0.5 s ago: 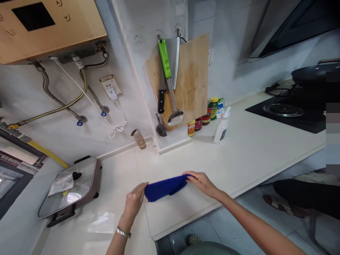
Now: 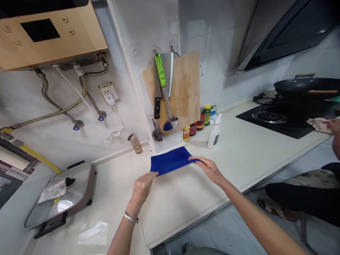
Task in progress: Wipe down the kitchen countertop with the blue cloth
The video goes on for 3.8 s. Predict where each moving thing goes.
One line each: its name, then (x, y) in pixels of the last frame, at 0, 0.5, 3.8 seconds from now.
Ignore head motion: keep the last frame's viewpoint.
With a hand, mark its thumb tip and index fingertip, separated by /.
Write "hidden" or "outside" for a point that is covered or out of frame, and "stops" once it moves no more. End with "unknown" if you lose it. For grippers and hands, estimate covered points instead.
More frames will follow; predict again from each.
blue cloth: (171, 161) (179, 186) (172, 194)
left hand: (151, 180)/(158, 175) (159, 195)/(164, 190) outside
right hand: (195, 162)/(190, 160) (198, 184)/(195, 182) (165, 200)/(160, 188)

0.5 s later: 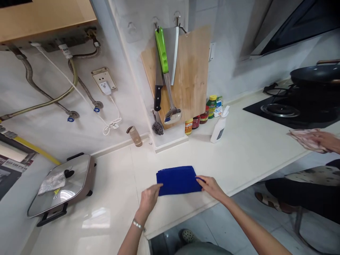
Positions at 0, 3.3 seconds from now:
blue cloth: (178, 181) (171, 188)
left hand: (157, 189)/(163, 185) outside
right hand: (198, 179)/(195, 177) (164, 193)/(159, 181)

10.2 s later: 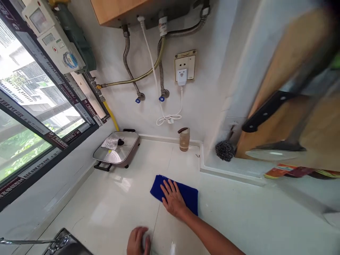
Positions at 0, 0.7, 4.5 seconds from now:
blue cloth: (175, 195) (223, 241) (166, 211)
left hand: (151, 235)/(152, 227) (221, 245)/(217, 224) (173, 231)/(179, 212)
right hand: (162, 198)/(161, 184) outside/(235, 248) unknown

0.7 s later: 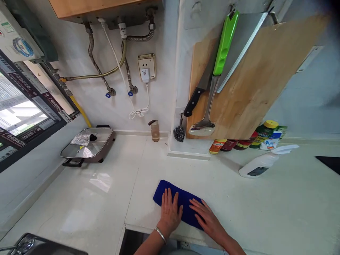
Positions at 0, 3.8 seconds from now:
blue cloth: (181, 204) (138, 193)
left hand: (180, 207)/(177, 193) (144, 207)/(149, 190)

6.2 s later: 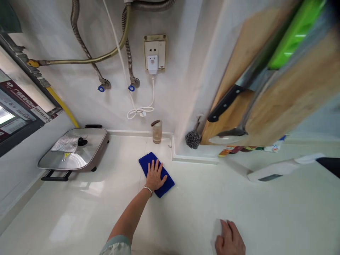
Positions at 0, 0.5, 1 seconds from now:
blue cloth: (156, 174) (201, 232) (137, 250)
left hand: (166, 177)/(162, 164) (216, 245)/(212, 219) (147, 253)/(144, 232)
right hand: (222, 236)/(223, 222) (225, 240)/(224, 225) (223, 243)/(225, 228)

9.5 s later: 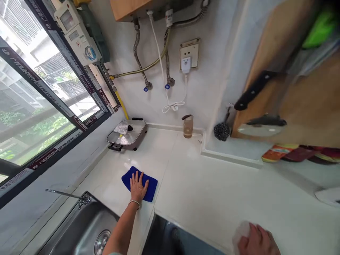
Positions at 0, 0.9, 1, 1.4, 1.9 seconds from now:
blue cloth: (140, 184) (155, 205) (159, 204) (197, 212) (272, 240)
left hand: (147, 180)/(142, 173) (167, 217)/(167, 201) (169, 217)/(171, 201) (205, 239)/(216, 220) outside
right hand: (243, 238)/(252, 224) (245, 237)/(251, 221) (245, 236)/(250, 220) outside/(271, 244) outside

